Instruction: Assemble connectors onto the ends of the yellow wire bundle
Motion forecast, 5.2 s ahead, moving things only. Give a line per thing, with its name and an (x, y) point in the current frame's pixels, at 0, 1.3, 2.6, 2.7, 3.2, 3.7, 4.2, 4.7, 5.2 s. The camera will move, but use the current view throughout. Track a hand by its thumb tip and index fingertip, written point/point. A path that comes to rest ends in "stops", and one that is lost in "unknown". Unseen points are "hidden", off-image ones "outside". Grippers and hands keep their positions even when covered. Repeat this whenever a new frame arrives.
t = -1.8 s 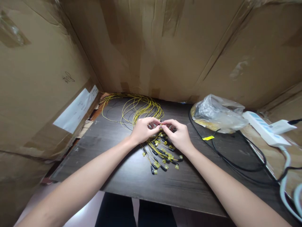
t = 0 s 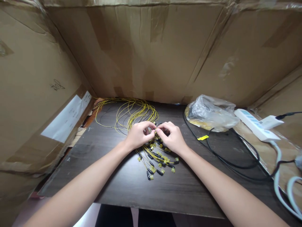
right hand: (157, 129)/(156, 132) (156, 130)/(156, 132) (157, 127)/(161, 137) (157, 127)/(160, 137) (157, 128)/(162, 137) (158, 128)/(158, 134) (157, 129)/(157, 132) (157, 127)/(160, 136) (156, 130)/(156, 132)

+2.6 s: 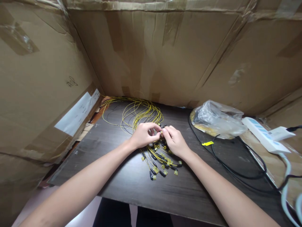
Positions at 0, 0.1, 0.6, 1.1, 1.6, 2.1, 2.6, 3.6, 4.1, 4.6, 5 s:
right hand: (163, 129)/(166, 139) (163, 129)/(165, 139) (163, 129)/(167, 139) (163, 129)/(163, 136) (163, 131)/(162, 134) (163, 129)/(165, 138) (162, 131)/(161, 133) (163, 131)/(162, 134) stops

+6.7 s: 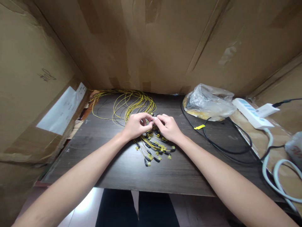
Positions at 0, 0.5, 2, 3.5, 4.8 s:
left hand: (151, 123)/(153, 121) (152, 123)/(153, 122) (152, 122)/(153, 121) (151, 120)/(152, 109) (152, 120)/(154, 117)
right hand: (154, 118)/(157, 127) (155, 119)/(157, 126) (155, 120)/(155, 122) (152, 121)/(148, 118) (154, 120)/(153, 119)

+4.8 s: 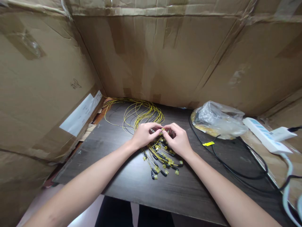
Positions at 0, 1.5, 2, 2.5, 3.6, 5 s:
right hand: (163, 131)/(162, 130) (163, 129)/(166, 138) (163, 131)/(163, 136) (164, 129)/(167, 139) (165, 129)/(166, 136) (164, 129)/(167, 138)

